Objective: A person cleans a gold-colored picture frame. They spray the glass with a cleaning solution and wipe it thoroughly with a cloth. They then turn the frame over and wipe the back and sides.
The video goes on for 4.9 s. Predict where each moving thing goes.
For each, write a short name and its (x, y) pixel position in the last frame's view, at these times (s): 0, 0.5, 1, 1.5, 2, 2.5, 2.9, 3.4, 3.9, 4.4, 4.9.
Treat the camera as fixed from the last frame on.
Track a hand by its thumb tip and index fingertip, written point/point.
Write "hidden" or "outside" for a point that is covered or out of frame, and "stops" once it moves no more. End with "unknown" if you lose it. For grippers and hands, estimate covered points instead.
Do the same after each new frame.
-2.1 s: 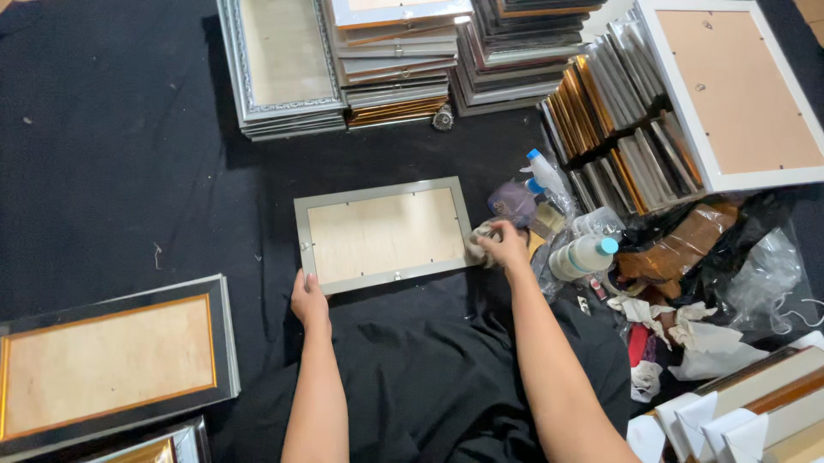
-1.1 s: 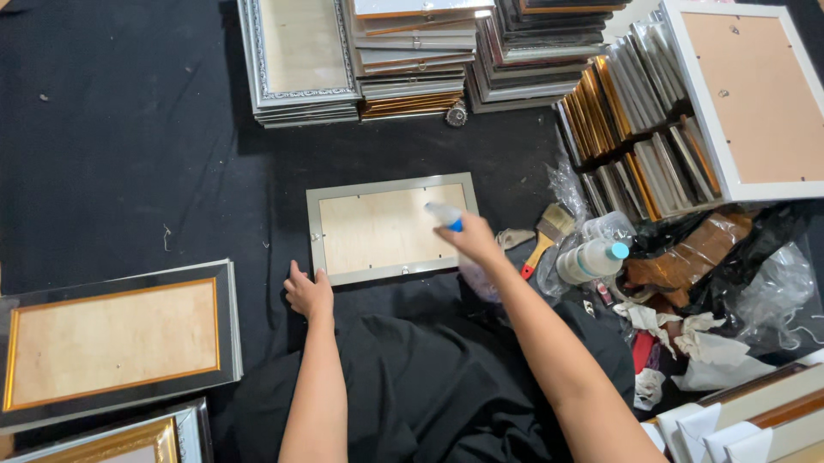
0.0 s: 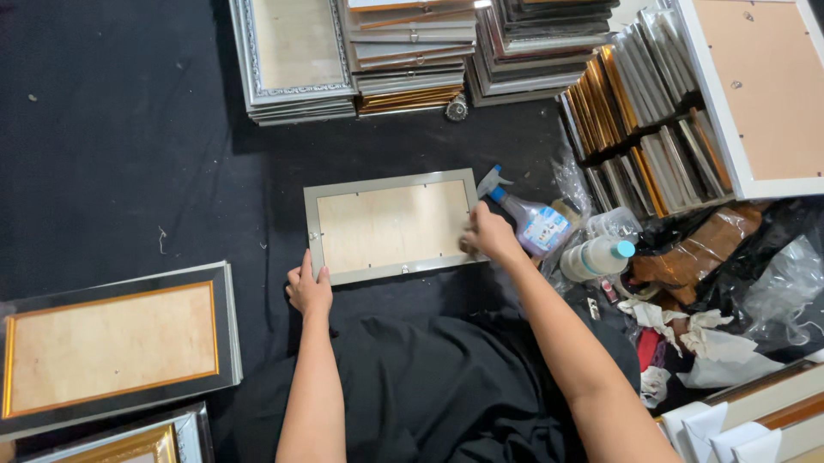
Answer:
gray-brown wiping cloth: (471, 240) (368, 242) (344, 249) (449, 239) (471, 244) (402, 254) (455, 242) (377, 258) (417, 239) (316, 249) (304, 236)
left hand: (323, 268)/(308, 251) (318, 264)/(312, 258) (321, 264)/(313, 262) (320, 263)/(311, 244) (318, 264)/(309, 243) (318, 262)/(309, 242) (319, 262)/(308, 242) (315, 252)/(310, 244) (325, 262)/(307, 242) (318, 271)/(309, 250) (315, 272)/(311, 251)
right hand: (466, 239)/(474, 220) (350, 259)/(345, 248) (342, 262)/(343, 254) (448, 254)/(448, 247) (479, 252)/(480, 246) (406, 266)/(404, 265) (456, 255)/(454, 253) (389, 272)/(387, 271) (427, 244)/(428, 245) (327, 252)/(322, 242) (318, 244)/(316, 238)

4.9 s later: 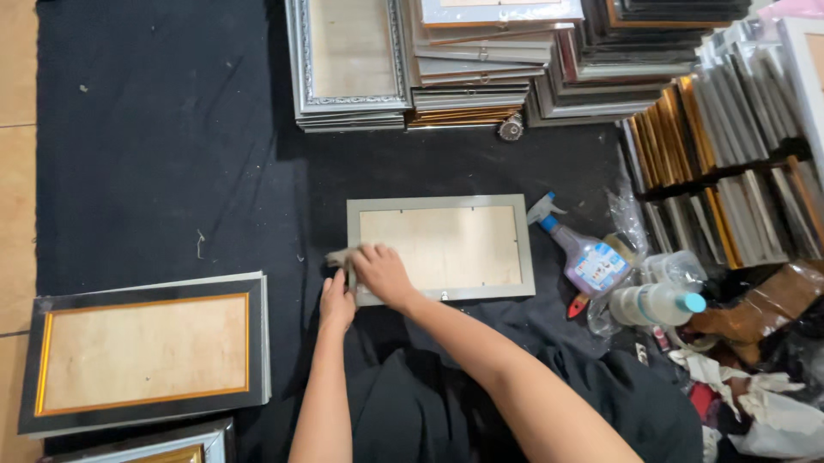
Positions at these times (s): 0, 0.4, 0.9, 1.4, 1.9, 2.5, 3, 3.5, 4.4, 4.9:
gray-brown wiping cloth: (346, 261) (349, 222) (487, 195) (389, 210) (403, 203) (505, 248) (478, 198) (512, 208) (515, 222) (368, 295)
left hand: (346, 289)/(343, 267) (358, 293)/(353, 264) (369, 297)/(357, 257) (369, 296)/(355, 256) (368, 296)/(356, 255) (369, 295)/(357, 254) (374, 295)/(362, 247) (371, 287)/(357, 236) (372, 283)/(352, 236) (369, 244)/(353, 240)
right hand: (356, 266)/(355, 259) (348, 245)/(347, 224) (488, 200)/(487, 194) (394, 225)/(392, 219) (403, 218)/(401, 203) (511, 272)/(505, 252) (475, 210)/(475, 198) (509, 221)/(514, 204) (515, 240)/(519, 222) (367, 301)/(360, 288)

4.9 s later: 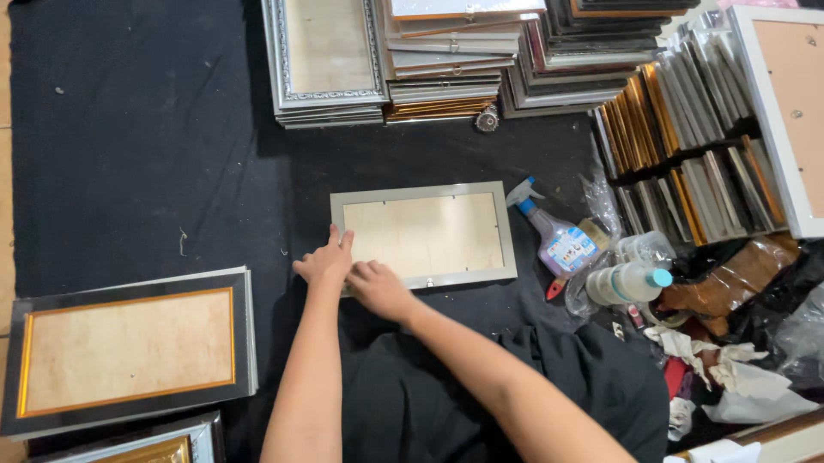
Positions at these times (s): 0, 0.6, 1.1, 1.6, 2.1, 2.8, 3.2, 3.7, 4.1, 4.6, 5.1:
gray-brown wiping cloth: (350, 282) (363, 266) (498, 215) (349, 208) (500, 196) (341, 252) (350, 219) (363, 278) (403, 191) (397, 232) (498, 234)
left hand: (350, 231)/(334, 229) (363, 291)/(333, 229) (367, 294)/(336, 228) (366, 296)/(335, 230) (368, 296)/(334, 230) (350, 293)/(316, 236) (362, 298)/(330, 232) (354, 299)/(334, 226) (360, 303)/(330, 232) (357, 296)/(343, 230) (360, 294)/(342, 228)
right hand: (350, 288)/(342, 275) (377, 286)/(360, 272) (497, 231)/(499, 213) (349, 230)/(345, 213) (495, 211)/(505, 191) (347, 284)/(337, 262) (363, 218)/(353, 205) (377, 286)/(361, 274) (412, 203)/(403, 192) (403, 260)/(396, 240) (499, 255)/(502, 234)

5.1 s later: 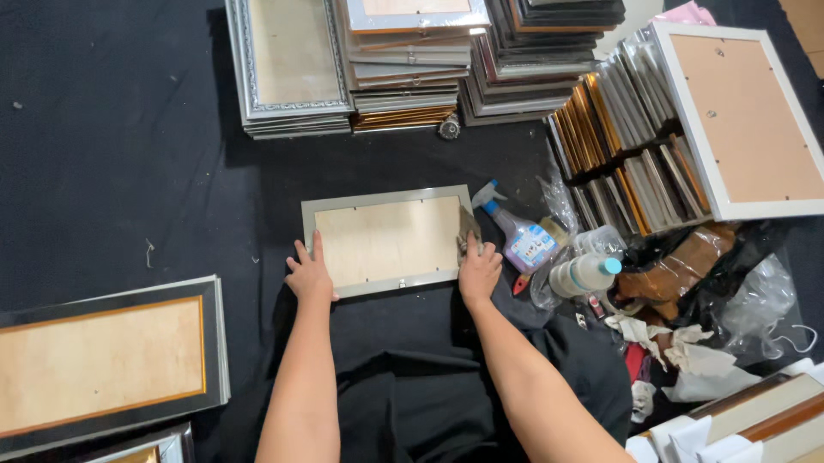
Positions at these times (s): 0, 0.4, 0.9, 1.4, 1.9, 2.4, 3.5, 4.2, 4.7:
gray-brown wiping cloth: (466, 234) (469, 231) (376, 192) (325, 266) (463, 241) (417, 254) (394, 213) (312, 276) (446, 231)
left hand: (335, 299)/(314, 234) (338, 301)/(310, 238) (336, 302)/(302, 240) (328, 303)/(298, 237) (332, 300)/(310, 238) (352, 271)/(338, 245) (409, 223)/(397, 218) (329, 300)/(324, 282) (463, 245)/(464, 237)
right hand: (468, 254)/(469, 233) (469, 249)/(472, 233) (373, 207)/(377, 195) (328, 278)/(314, 259) (465, 244)/(465, 229) (448, 247)/(448, 234) (454, 254)/(457, 227) (451, 253)/(468, 219) (479, 226)/(484, 219)

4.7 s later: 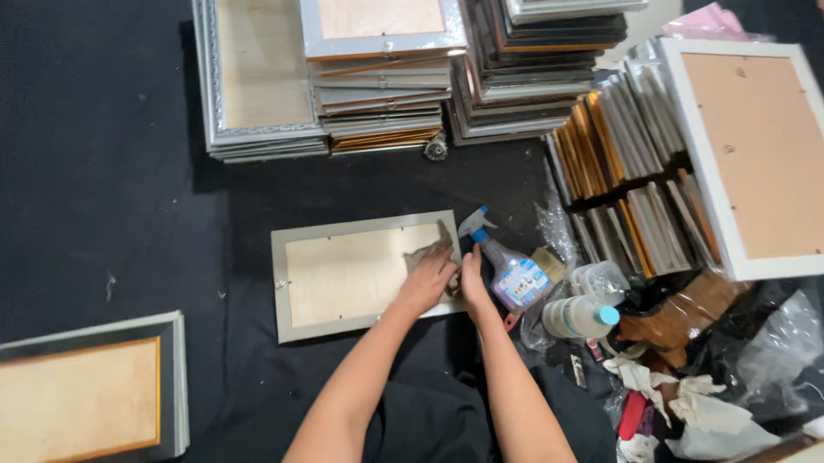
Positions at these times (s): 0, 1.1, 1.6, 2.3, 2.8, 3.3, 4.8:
gray-brown wiping cloth: (434, 258) (316, 305) (434, 259) (443, 247) (278, 252) (437, 252) (334, 291)
left hand: (452, 274)/(454, 265) (329, 323)/(336, 312) (437, 269)/(447, 248) (450, 256)/(457, 229) (288, 258)/(276, 243) (457, 260)/(462, 242) (337, 313)/(348, 288)
right hand: (470, 253)/(478, 244) (452, 257)/(466, 244) (476, 265)/(477, 267) (463, 278)/(471, 274) (453, 272)/(451, 248) (466, 255)/(467, 248) (477, 251)/(481, 247)

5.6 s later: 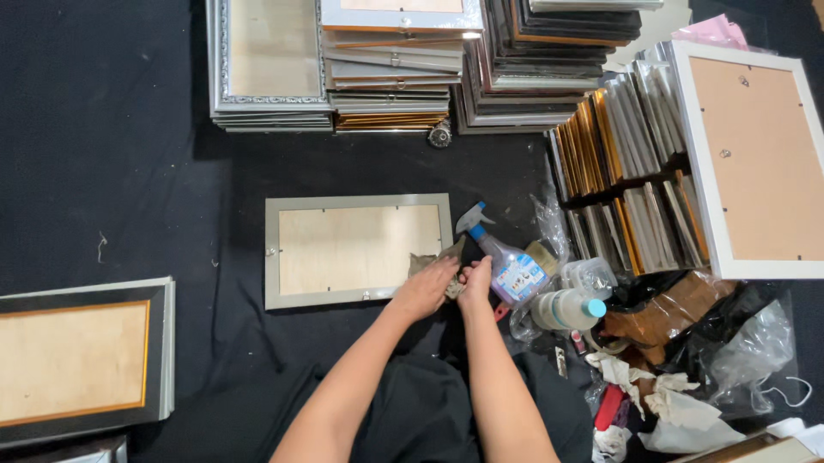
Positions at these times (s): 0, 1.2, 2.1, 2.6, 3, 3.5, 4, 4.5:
gray-brown wiping cloth: (439, 268) (280, 272) (431, 230) (325, 217) (284, 285) (282, 241) (432, 234) (265, 227)
left hand: (442, 290)/(460, 262) (293, 295)/(296, 261) (445, 238)/(451, 219) (336, 212)/(343, 195) (291, 308)/(302, 276) (295, 247)/(291, 219) (450, 261)/(453, 217) (273, 240)/(266, 208)
right hand: (490, 255)/(473, 262) (446, 263)/(455, 264) (464, 248)/(464, 259) (450, 258)/(456, 261) stops

